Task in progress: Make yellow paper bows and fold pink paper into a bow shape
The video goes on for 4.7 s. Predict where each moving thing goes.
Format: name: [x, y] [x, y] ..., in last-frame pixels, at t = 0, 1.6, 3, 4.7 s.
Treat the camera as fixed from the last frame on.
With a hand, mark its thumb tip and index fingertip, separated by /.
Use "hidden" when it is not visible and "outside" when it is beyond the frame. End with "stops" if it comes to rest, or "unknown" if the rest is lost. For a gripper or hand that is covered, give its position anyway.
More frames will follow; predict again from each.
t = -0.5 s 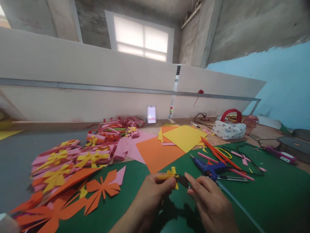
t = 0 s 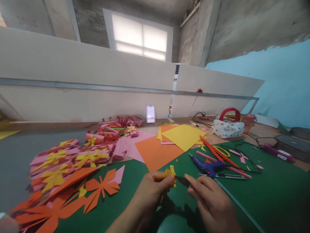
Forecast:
yellow paper bow: [169, 175] [164, 167] stops
blue hot glue gun: [207, 167] hidden [199, 182] hidden
pink and black craft knife: [185, 182] [254, 184] stops
left hand: [177, 176]/[175, 185] [171, 170]/[171, 175] [173, 172]/[172, 176] [168, 169]/[167, 173]

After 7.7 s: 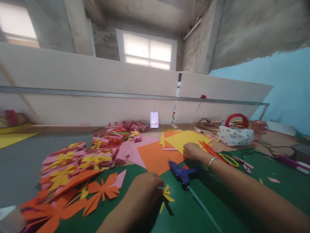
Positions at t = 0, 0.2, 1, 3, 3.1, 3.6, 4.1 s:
yellow paper bow: [166, 193] [172, 193] [174, 192] [175, 203] [174, 203] [168, 200] [168, 200]
yellow paper sheet: [186, 140] [187, 140] [191, 111] [197, 137] stops
left hand: [159, 192]/[161, 198] [165, 197]/[164, 202] [162, 197]/[165, 200] [168, 218]/[169, 211] [165, 208]/[166, 202] [163, 197]/[167, 189] [161, 183]/[161, 178]
right hand: [185, 154]/[185, 150] [181, 152]/[182, 148] [206, 115]/[203, 113] unknown

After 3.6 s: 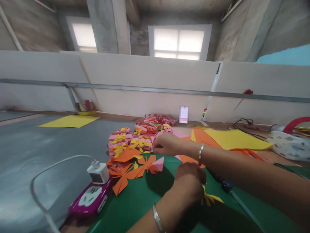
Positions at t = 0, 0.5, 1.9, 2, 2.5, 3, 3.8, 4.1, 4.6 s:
pink and black craft knife: hidden hidden outside outside hidden hidden [234, 178] [232, 179] [230, 179]
left hand: [201, 189]/[205, 183] [198, 176]/[198, 172] [210, 174]/[204, 170] [206, 171]/[202, 166] [203, 170]/[201, 167] [209, 173]/[206, 170] [209, 175]/[210, 172] stops
right hand: [157, 150]/[159, 153] [149, 149]/[148, 152] [269, 193]/[263, 193] outside unknown

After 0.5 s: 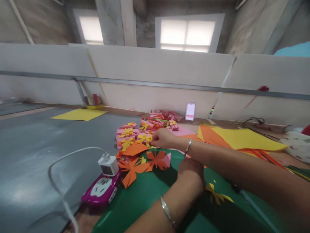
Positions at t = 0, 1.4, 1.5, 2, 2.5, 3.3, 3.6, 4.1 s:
pink and black craft knife: hidden outside outside hidden hidden [258, 182] [255, 182] [252, 181]
small yellow paper strip: hidden [215, 167] [212, 162] [213, 167] [218, 170] [219, 169] stops
left hand: [207, 175]/[206, 170] [221, 174]/[215, 169] [217, 171]/[213, 165] [214, 170]/[211, 166] [220, 173]/[217, 170] [220, 174]/[222, 172] stops
right hand: [156, 144]/[155, 147] [288, 198]/[280, 198] outside unknown

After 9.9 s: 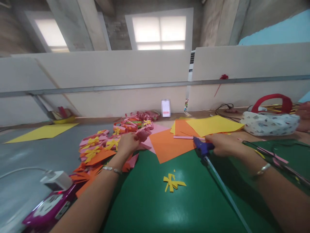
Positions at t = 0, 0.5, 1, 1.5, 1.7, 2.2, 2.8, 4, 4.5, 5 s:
blue hot glue gun: [203, 148] [197, 149] [196, 144] [185, 151] stops
folded pink paper piece: [143, 135] [157, 139] [155, 141] stops
left hand: [139, 141]/[140, 143] [163, 142]/[162, 146] [168, 150]/[166, 150] [166, 151]/[163, 149] [166, 151]/[164, 149] [166, 152]/[164, 149] [164, 150]/[165, 149] [165, 148]/[163, 145] [163, 148]/[165, 146] [164, 149]/[164, 143]
right hand: [215, 149]/[209, 148] [207, 155]/[202, 152] [204, 152]/[194, 149] [181, 158]/[188, 156] stops

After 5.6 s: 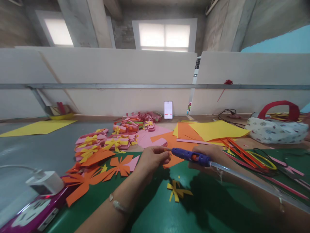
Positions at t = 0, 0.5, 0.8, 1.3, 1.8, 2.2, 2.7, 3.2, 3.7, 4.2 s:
left hand: [171, 153]/[171, 152] [170, 154]/[168, 155] [170, 155]/[169, 155] [170, 157]/[170, 156] [169, 159]/[171, 157] [170, 159]/[171, 158] stops

